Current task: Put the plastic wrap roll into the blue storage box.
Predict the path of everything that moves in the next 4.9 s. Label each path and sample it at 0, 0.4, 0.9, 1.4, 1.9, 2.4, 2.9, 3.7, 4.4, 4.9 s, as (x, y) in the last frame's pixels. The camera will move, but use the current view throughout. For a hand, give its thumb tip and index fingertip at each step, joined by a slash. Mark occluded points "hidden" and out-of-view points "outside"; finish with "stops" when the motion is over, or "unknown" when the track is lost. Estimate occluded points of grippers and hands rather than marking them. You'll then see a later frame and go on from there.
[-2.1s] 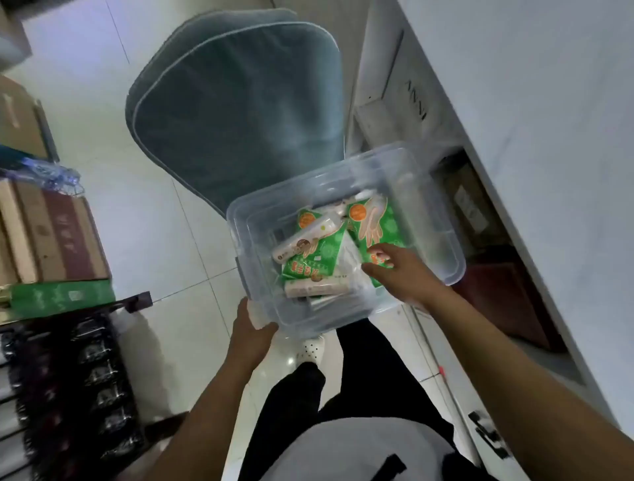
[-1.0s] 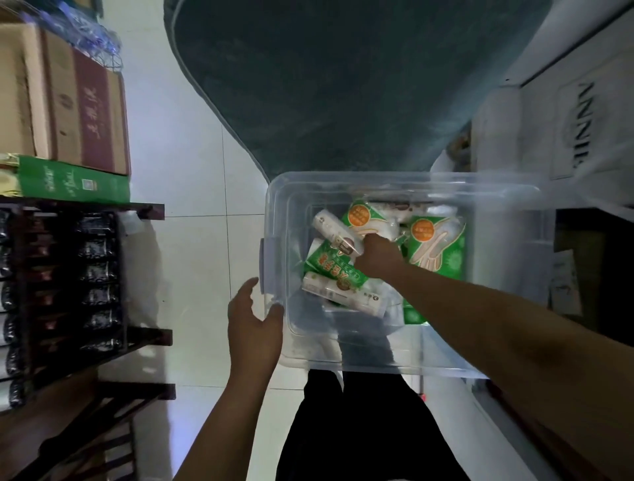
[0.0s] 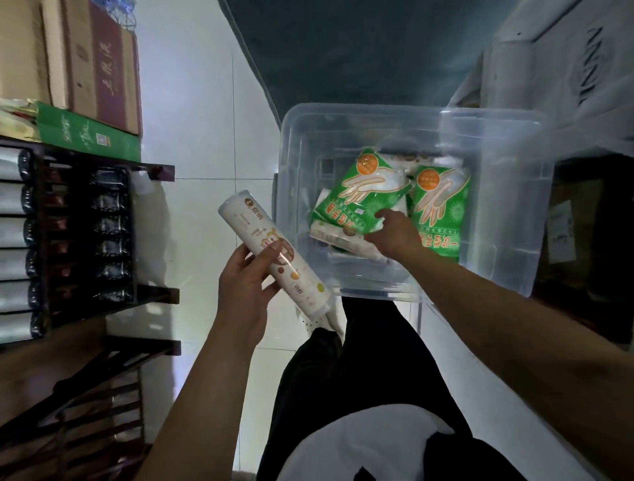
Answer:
white printed plastic wrap roll: (276, 255) (266, 286) (309, 233) (447, 241) outside outside outside outside outside outside
white printed plastic wrap roll: (348, 241) (343, 238) (371, 207) (617, 345) outside outside outside outside outside outside
left hand: (276, 249)/(272, 240) (263, 277)/(258, 269) (310, 226)/(304, 214) (483, 259)/(485, 185) outside outside outside outside outside outside
right hand: (364, 239)/(374, 220) (359, 248)/(349, 233) (370, 233)/(383, 213) (545, 395)/(619, 351) outside outside outside outside outside outside

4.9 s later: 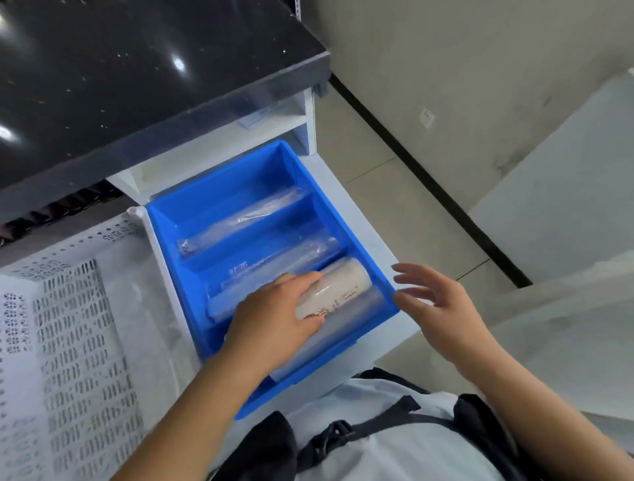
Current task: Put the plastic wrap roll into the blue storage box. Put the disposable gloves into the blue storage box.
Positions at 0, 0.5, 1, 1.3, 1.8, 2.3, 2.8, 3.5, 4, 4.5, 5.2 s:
left hand: (326, 312)/(319, 266) (326, 312)/(319, 263) (252, 414)/(190, 360) (255, 408)/(200, 359) (254, 407)/(198, 356) outside outside outside outside outside outside
right hand: (396, 294)/(389, 268) (400, 304)/(393, 270) (373, 332)/(350, 260) (367, 335)/(346, 264) (366, 337)/(349, 270) outside/(241, 460) outside outside outside outside outside

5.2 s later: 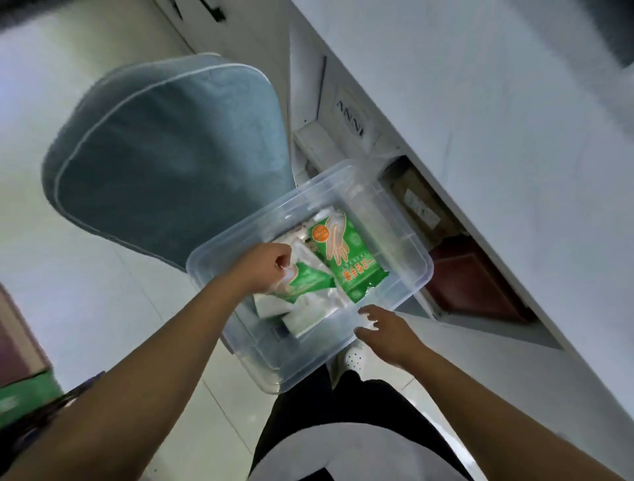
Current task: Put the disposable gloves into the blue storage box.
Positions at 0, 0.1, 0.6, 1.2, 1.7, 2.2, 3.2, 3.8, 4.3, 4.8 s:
green disposable gloves pack with price sticker: (302, 276) (311, 268) (354, 210) (558, 140) (565, 133) (556, 136) (554, 140) (554, 140) hidden hidden
green disposable gloves pack: (346, 255) (346, 255) (346, 255) (346, 255) (346, 255) (346, 255) (384, 262) (571, 219) (626, 131) (580, 142)
left hand: (287, 269)/(284, 268) (279, 273)/(278, 272) (284, 291)/(266, 258) (393, 267)/(381, 245) (357, 279)/(349, 269) (356, 273)/(336, 273) (379, 254)/(381, 245) (627, 176)/outside (581, 155)/(557, 122) (537, 156)/(563, 131)
right hand: (356, 330)/(357, 311) (350, 319)/(357, 299) (390, 227)/(362, 218) (592, 146)/(582, 140) (507, 199)/(528, 158) (509, 197)/(529, 160) (518, 203)/(527, 168) (573, 213)/(551, 188) outside/(633, 139) (595, 186)/(589, 171)

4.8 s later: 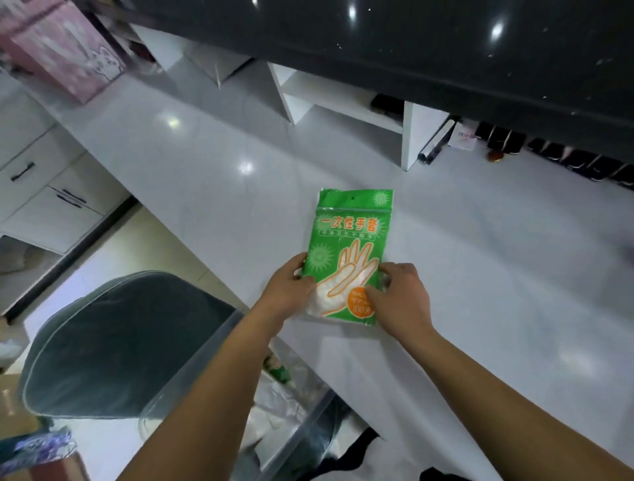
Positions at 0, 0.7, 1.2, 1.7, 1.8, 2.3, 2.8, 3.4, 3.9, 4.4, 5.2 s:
green disposable gloves pack: (347, 256) (383, 406) outside outside hidden hidden hidden hidden hidden hidden hidden
left hand: (309, 281)/(322, 256) (350, 445)/(353, 390) outside outside outside outside outside outside outside outside outside
right hand: (368, 288)/(373, 272) (434, 449)/(422, 411) outside unknown

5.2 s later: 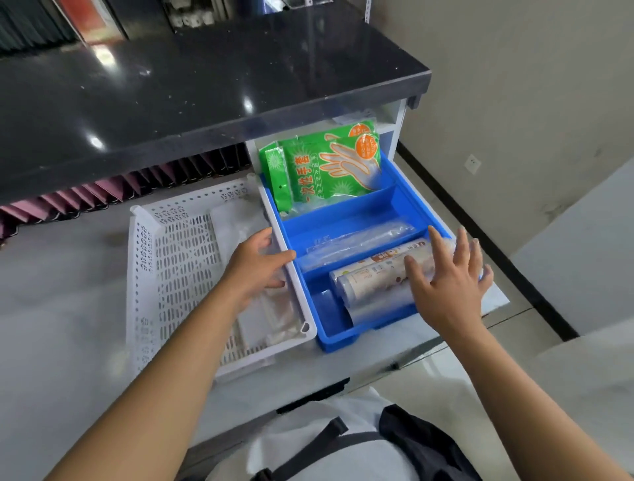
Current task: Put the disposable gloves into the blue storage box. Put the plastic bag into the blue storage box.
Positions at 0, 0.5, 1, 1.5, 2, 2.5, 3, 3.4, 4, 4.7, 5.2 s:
left hand: (294, 253)/(278, 228) outside/(67, 479) outside outside outside outside outside outside unknown
right hand: (411, 257)/(428, 230) outside/(130, 452) outside outside outside outside outside outside unknown

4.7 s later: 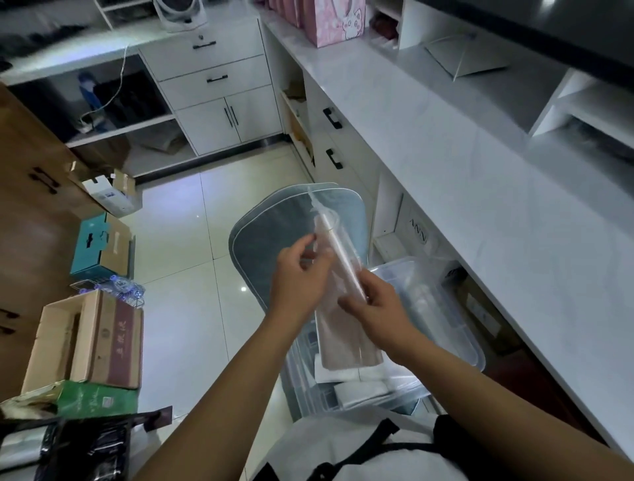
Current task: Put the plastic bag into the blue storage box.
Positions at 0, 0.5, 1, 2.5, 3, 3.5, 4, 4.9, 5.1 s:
folded translucent white plastic bag: (342, 288) (341, 298) (334, 310) (339, 301) (343, 287) (339, 287) (337, 291) (338, 304) (331, 307)
left hand: (329, 244)/(320, 231) (324, 266)/(320, 266) (316, 289)/(317, 285) (366, 302)/(344, 280) (348, 284)/(305, 249) (351, 304)/(335, 259) (341, 291)/(332, 248) (345, 306)/(324, 253) (338, 302)/(298, 240)
right hand: (343, 298)/(336, 273) (345, 293)/(334, 282) (346, 304)/(335, 302) (342, 291)/(331, 261) (353, 269)/(350, 263) (357, 287)/(346, 269) (329, 295)/(329, 277) (347, 264)/(352, 235) (355, 264)/(371, 234)

